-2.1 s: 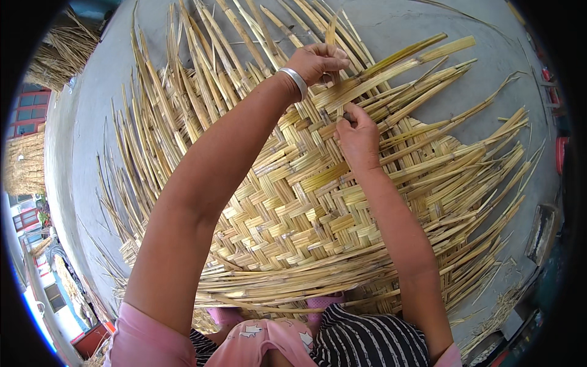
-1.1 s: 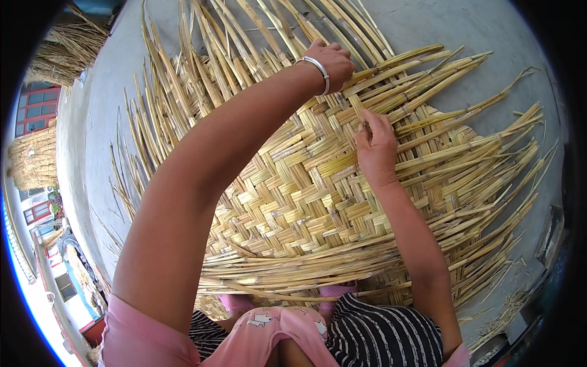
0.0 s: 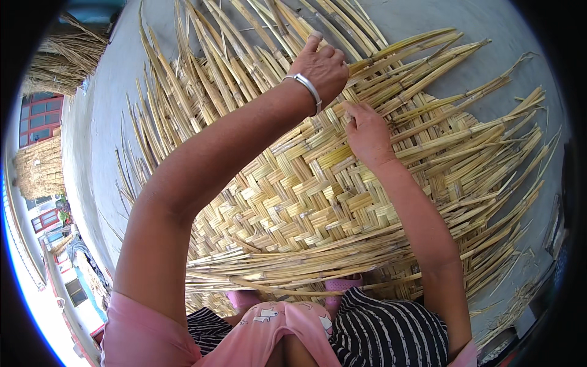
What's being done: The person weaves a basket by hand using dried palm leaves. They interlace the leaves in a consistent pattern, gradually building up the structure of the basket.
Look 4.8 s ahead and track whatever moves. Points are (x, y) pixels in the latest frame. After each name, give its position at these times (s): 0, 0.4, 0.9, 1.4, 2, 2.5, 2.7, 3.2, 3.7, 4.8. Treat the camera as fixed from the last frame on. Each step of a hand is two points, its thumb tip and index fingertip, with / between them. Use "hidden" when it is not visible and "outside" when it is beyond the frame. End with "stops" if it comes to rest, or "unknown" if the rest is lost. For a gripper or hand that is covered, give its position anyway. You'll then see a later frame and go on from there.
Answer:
bunch of dried leaf strips: (404, 69) (404, 69) (404, 69) (399, 95) (409, 106) (418, 116) (426, 114) (446, 114) (432, 109) (439, 82)
bunch of long pale leaf strips: (440, 147) (440, 147) (440, 147) (440, 147) (444, 157) (450, 163) (458, 159) (471, 168) (485, 182) (486, 190)
split yellow leaf strip: hidden hidden hidden hidden hidden hidden hidden (360, 34) (347, 50) outside
thin olive-yellow leaf strip: (449, 101) (449, 101) (449, 101) (449, 101) (449, 101) (449, 101) (449, 101) (475, 142) (491, 165) (485, 128)
left hand: (330, 77)/(337, 69) (350, 113)/(357, 89) (364, 111)/(366, 85) (367, 74)/(351, 63) (363, 78)/(349, 64) (364, 79)/(349, 67) (363, 80)/(350, 70) (366, 82)/(349, 69) (362, 42)/(355, 47) (402, 53)/(393, 61)
right hand: (351, 120)/(347, 103) (394, 140)/(391, 128) (445, 166)/(444, 155) (444, 158)/(441, 153) (455, 143)/(449, 135) (434, 126)/(427, 114) (421, 129)/(412, 116) (410, 131)/(402, 120) (410, 140)/(403, 121) (413, 128)/(409, 122)

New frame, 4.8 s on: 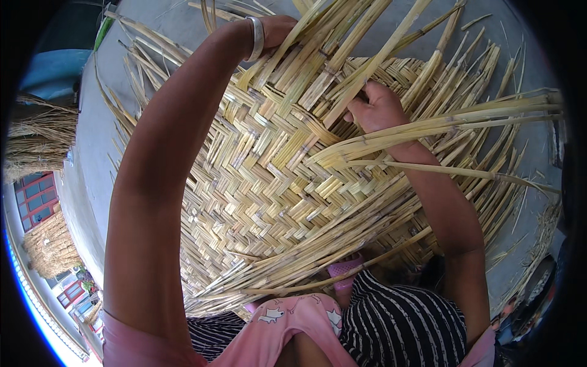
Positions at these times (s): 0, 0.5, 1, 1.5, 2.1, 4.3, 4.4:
bunch of dried leaf strips: (321, 46) (323, 53) (397, 69) (424, 95) (417, 78) (460, 92) (483, 95)
bunch of long pale leaf strips: (431, 128) (441, 200) (434, 222) (424, 245) (447, 203) (408, 135) (418, 139)
split yellow leaf strip: (209, 14) (194, 10) (116, 18) (104, 36) (91, 61) (126, 60) (121, 65)
thin olive-yellow leaf strip: (376, 64) (386, 75) hidden hidden hidden hidden hidden
left hand: (309, 32)/(308, 43) (347, 32)/(358, 41) (426, 98)/(413, 97) (419, 103)/(407, 102) (406, 78)/(398, 84) (378, 93)/(398, 49) (405, 96)/(419, 61)
right hand: (346, 98)/(342, 94) (349, 122)/(344, 114) (354, 136)/(350, 125) (351, 151)/(346, 136) (360, 122)/(360, 105) (352, 83)/(338, 69) (365, 83)/(350, 69)

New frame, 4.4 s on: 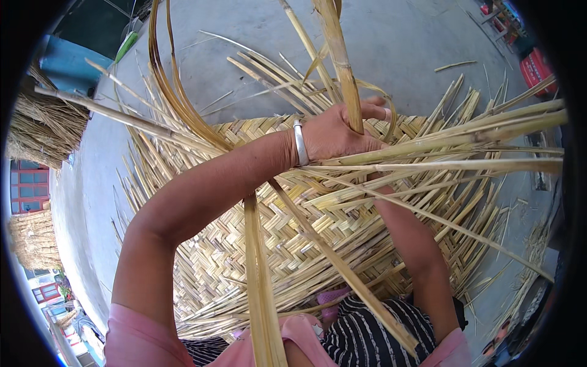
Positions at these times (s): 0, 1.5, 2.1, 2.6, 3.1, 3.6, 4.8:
bunch of dried leaf strips: (440, 139) (375, 74) (314, 110) (316, 113) stops
bunch of long pale leaf strips: (394, 181) (401, 159) (388, 152) (388, 156) (386, 157) (390, 159) (389, 154)
split yellow leaf strip: (174, 92) (190, 47) (260, 98) hidden hidden hidden hidden
left hand: (380, 147)/(393, 120) (347, 26)/(350, 50) (303, 28)/(303, 36) (303, 100)/(289, 98) (290, 110)/(280, 102) (290, 107)/(283, 100) (295, 114)/(284, 104)
right hand: (354, 138)/(343, 126) (317, 155)/(310, 142) (325, 147)/(324, 138) (339, 151)/(335, 143) (330, 163)/(335, 160) (341, 165)/(331, 151) (335, 155)/(334, 150)

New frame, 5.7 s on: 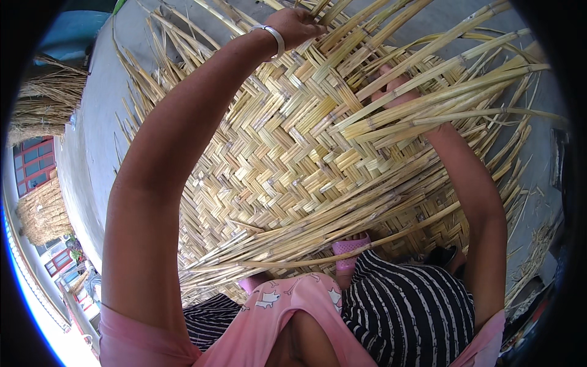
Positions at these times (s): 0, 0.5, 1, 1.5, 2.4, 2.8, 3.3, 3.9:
bunch of dried leaf strips: (367, 35) (379, 16) (378, 3) stops
bunch of long pale leaf strips: (440, 101) (443, 104) (451, 116) (456, 104) (451, 111) (465, 117) (473, 108) (452, 94)
split yellow leaf strip: (330, 11) outside outside (214, 7) outside outside outside hidden
thin olive-yellow leaf strip: (427, 41) (427, 41) (427, 41) (427, 41) (427, 41) (427, 41) (473, 13) outside
left hand: (326, 32)/(314, 24) (317, 21)/(303, 21) outside/(303, 2) outside (260, 6)/(258, 5) (427, 50)/(430, 34) (505, 23)/(501, 31) unknown
right hand: (372, 91)/(371, 77) (369, 91)/(377, 91) (378, 92)/(380, 90) (377, 94)/(384, 93) (382, 80)/(381, 78) (380, 92)/(381, 84) (367, 88)/(367, 83) (370, 88)/(367, 80)

